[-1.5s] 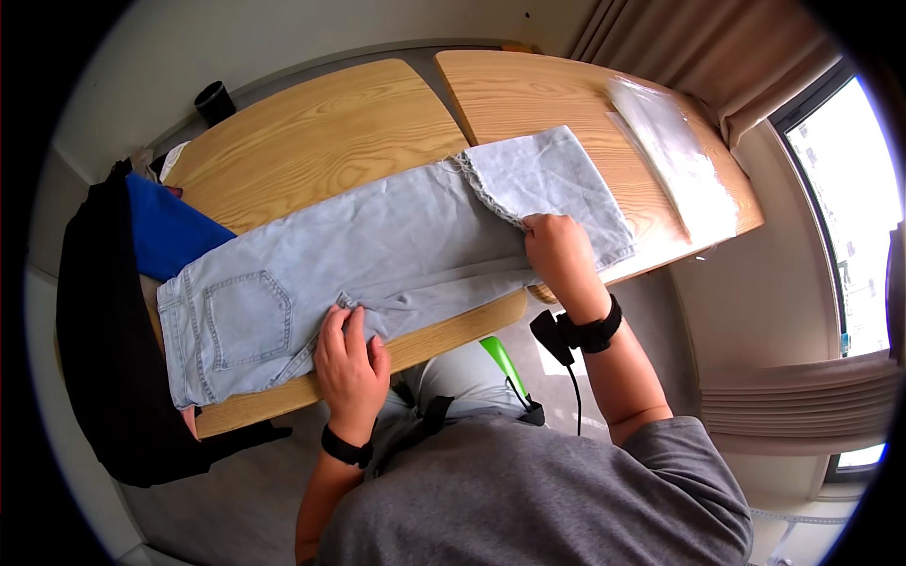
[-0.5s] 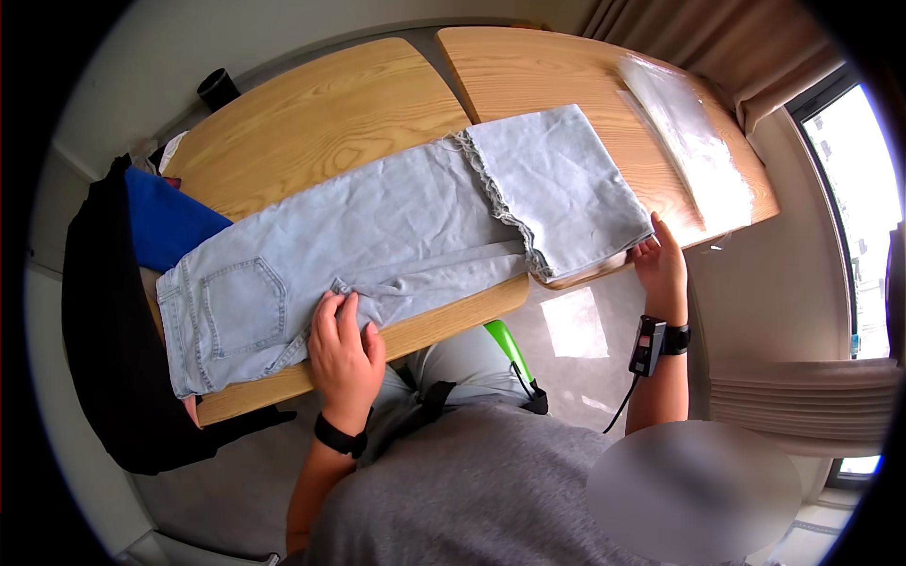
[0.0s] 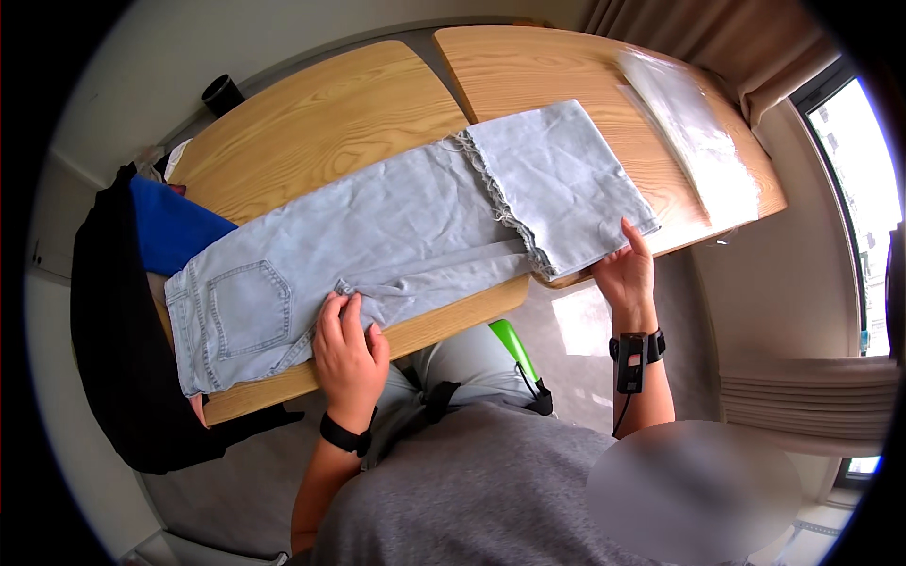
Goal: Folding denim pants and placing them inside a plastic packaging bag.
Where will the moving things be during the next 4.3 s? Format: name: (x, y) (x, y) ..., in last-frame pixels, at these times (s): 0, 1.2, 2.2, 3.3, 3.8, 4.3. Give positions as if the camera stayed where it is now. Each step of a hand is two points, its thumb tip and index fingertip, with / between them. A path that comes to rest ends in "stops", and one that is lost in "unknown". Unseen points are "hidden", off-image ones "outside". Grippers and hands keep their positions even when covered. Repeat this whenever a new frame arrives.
light blue denim pants: (399, 238) (326, 267) (341, 265) (311, 278) (303, 276) (388, 235)
left hand: (369, 327)/(354, 298) (351, 329)/(338, 294) (343, 333)/(340, 315) (206, 398)/(200, 390) (162, 325)/(162, 312) (355, 278)/(341, 223)
right hand: (623, 219)/(611, 204) (456, 293)/(414, 284) (505, 263)/(489, 228) (413, 327)/(368, 288) (412, 340)/(363, 304) (408, 346)/(375, 309)

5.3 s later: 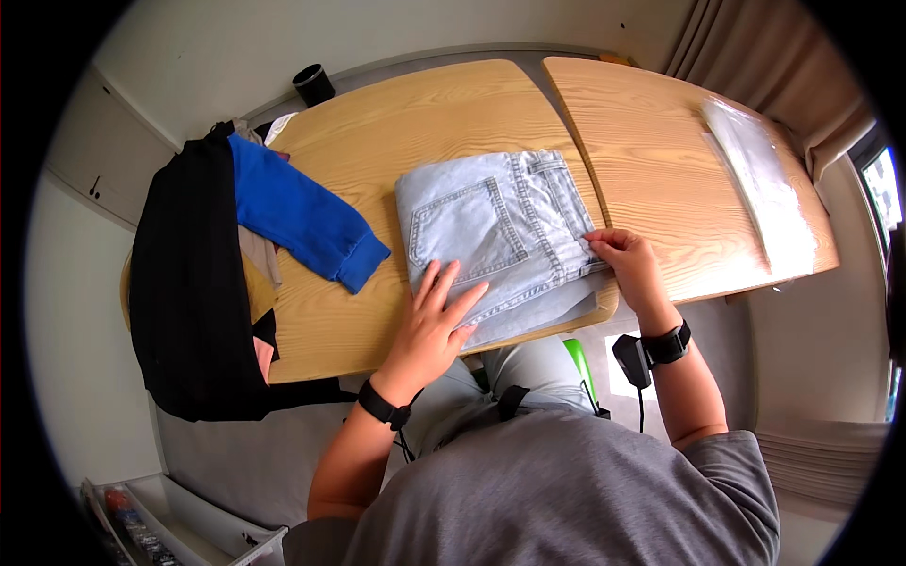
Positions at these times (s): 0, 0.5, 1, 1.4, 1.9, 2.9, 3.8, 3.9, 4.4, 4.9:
light blue denim pants: (495, 243) (492, 243) (492, 243) (492, 243) (493, 250) (396, 301) (395, 294) (401, 290) (383, 286) (491, 224)
clear plastic packaging bag: hidden hidden (759, 180) (756, 178) (685, 170) (524, 174) stops
left hand: (472, 332)/(480, 290) (460, 353)/(463, 295) (458, 354)/(458, 295) (460, 357)/(458, 296) (439, 280)/(430, 262) (340, 337)/(336, 318) (348, 344)/(311, 321) (399, 362)/(352, 313) (447, 371)/(428, 314) (441, 387)/(428, 356)
right hand: (594, 243)/(588, 238) (750, 208)/(755, 210) (760, 223)/(761, 224) (763, 210)/(764, 213) (642, 177)/(642, 181) (457, 262)/(471, 263) (504, 232)/(445, 254) (517, 247)/(451, 261) (428, 315)/(422, 292) (586, 269)/(563, 222)

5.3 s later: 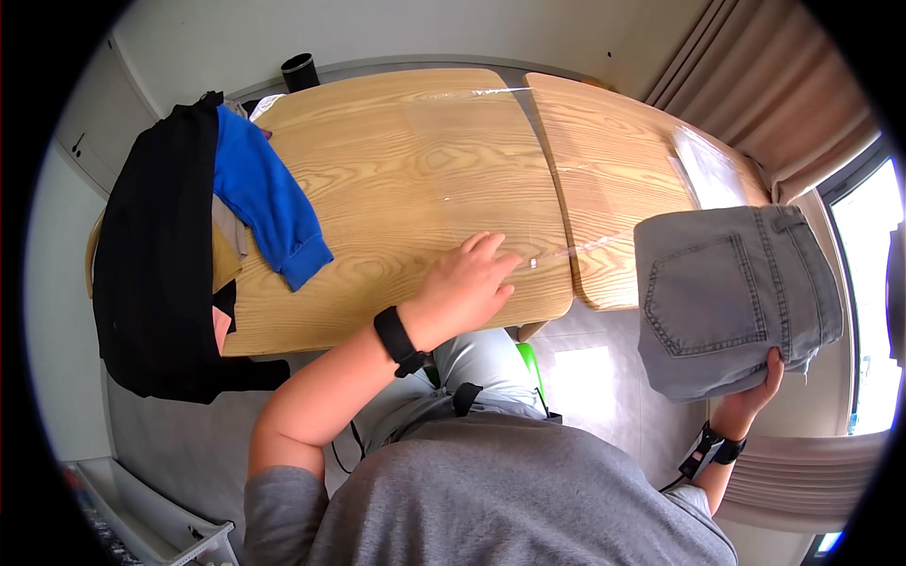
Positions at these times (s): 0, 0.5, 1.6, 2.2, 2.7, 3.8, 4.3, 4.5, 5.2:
light blue denim pants: (733, 297) (689, 293) (538, 315) (550, 284) (551, 270) (557, 259) (561, 261) (558, 261) (549, 257)
clear plastic packaging bag: (507, 173) (479, 167) (470, 149) stops
left hand: (509, 291)/(516, 260) (496, 271)/(482, 233) (448, 239)/(484, 192) (426, 242)/(457, 201) (426, 240)/(451, 206) (428, 243)/(436, 192) (443, 231)/(440, 215) (442, 225)/(434, 225) (429, 250)/(415, 253)
right hand: (773, 354)/(767, 326) (751, 344)/(737, 315) (609, 307)/(587, 301) (618, 279)/(593, 275) (622, 263)/(598, 257) (622, 263)/(607, 253) (619, 267)/(604, 258) (617, 266)/(603, 257) (612, 267)/(592, 256)

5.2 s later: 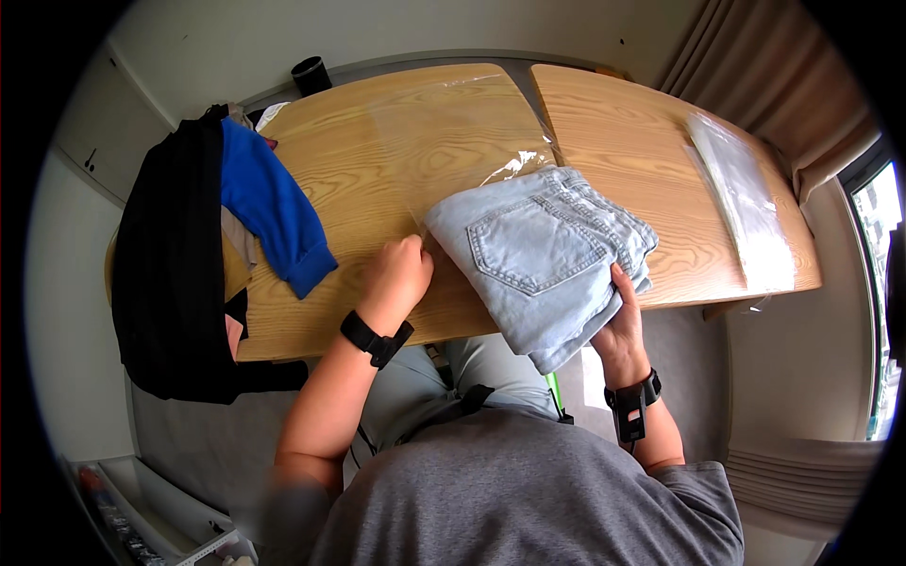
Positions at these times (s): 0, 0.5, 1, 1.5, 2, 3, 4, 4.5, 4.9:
light blue denim pants: (542, 258) (529, 258) (512, 240) (511, 235) (504, 212) (506, 285) (506, 285) (506, 285) (504, 278)
clear plastic packaging bag: (462, 147) (446, 150) (447, 154) (466, 166) (489, 192) (511, 234) (515, 321) (510, 317) (518, 317)
left hand: (426, 252)/(412, 256) (428, 277)/(426, 291) (514, 350)/(515, 322) (534, 298)/(522, 264) (550, 347)/(516, 303) (521, 402)/(509, 366) (394, 409)/(393, 394) (427, 394)/(445, 374) (440, 416)/(466, 373)
right hand: (613, 266)/(593, 255) (589, 271)/(573, 264) (573, 255)/(555, 249) (560, 260)/(545, 250) (537, 223)/(523, 215) (556, 321)/(540, 324) (630, 354)/(634, 338) (609, 340)/(604, 329) (627, 314)/(624, 304)

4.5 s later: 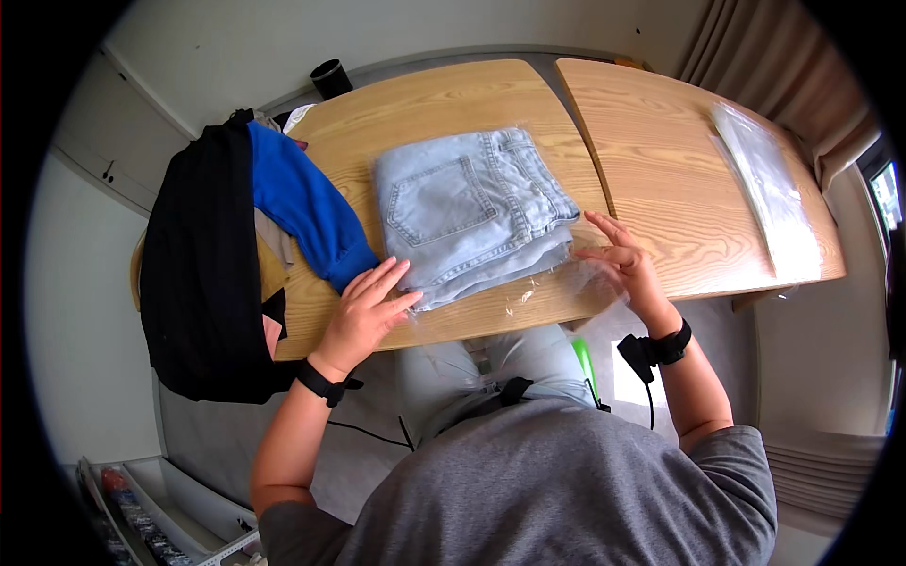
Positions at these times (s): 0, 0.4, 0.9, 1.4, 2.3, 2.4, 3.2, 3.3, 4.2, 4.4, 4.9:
light blue denim pants: (473, 212) (471, 206) (464, 163) (481, 204) (495, 236) (497, 238) (501, 241) (502, 241) (509, 244) (509, 237) (503, 242)
clear plastic packaging bag: (481, 243) (482, 233) (475, 145) (481, 144) (500, 244) (501, 245) (504, 247) (505, 247) (511, 248) (513, 243) (506, 241)
left hand: (402, 314)/(416, 289) (420, 348)/(436, 288) (324, 202)/(351, 191) (292, 79)/(333, 93) (400, 288)/(416, 314) (400, 288)/(416, 314) (421, 332)/(423, 327) (423, 328)/(425, 330) (406, 296)/(408, 296) (488, 309)/(493, 262) (491, 314)/(498, 267)
right hand: (588, 264)/(578, 250) (578, 207)/(574, 199) (636, 103)/(607, 103) (648, 41)/(624, 55) (620, 267)/(606, 291) (620, 266)/(606, 290) (626, 262)/(613, 291) (627, 261)/(614, 290) (505, 291)/(497, 258) (512, 285)/(506, 257) (538, 277)/(529, 255)

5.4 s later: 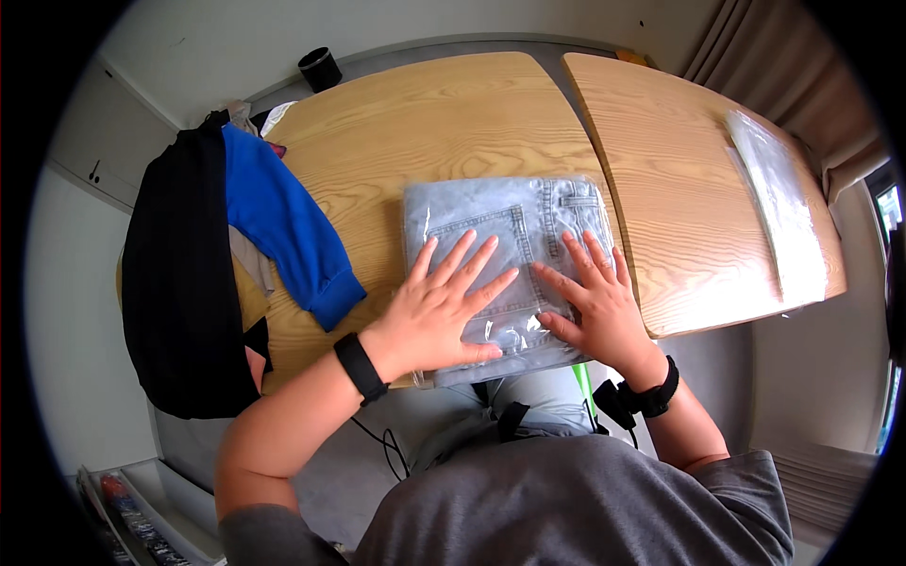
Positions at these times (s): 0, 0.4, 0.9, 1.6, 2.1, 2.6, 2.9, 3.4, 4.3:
light blue denim pants: (510, 275) (506, 270) (504, 274) (512, 264) (498, 206) (498, 191) (504, 266) (487, 271) (495, 266)
clear plastic packaging bag: (510, 277) (507, 273) (505, 277) (513, 266) (503, 204) (498, 189) (506, 266) (487, 271) (497, 266)
left hand: (497, 347)/(508, 272) (495, 352)/(508, 268) (458, 333)/(478, 266) (435, 352)/(448, 309) (346, 185)/(357, 176) (384, 219)/(362, 226) (401, 247)/(379, 271) (472, 314)/(477, 238) (425, 252)/(411, 202)
right hand: (544, 314)/(539, 270) (544, 313)/(540, 266) (552, 307)/(552, 263) (606, 314)/(608, 282) (607, 244)/(606, 198) (616, 206)/(616, 183) (585, 210)/(598, 217) (517, 312)/(502, 245) (549, 282)/(538, 219)

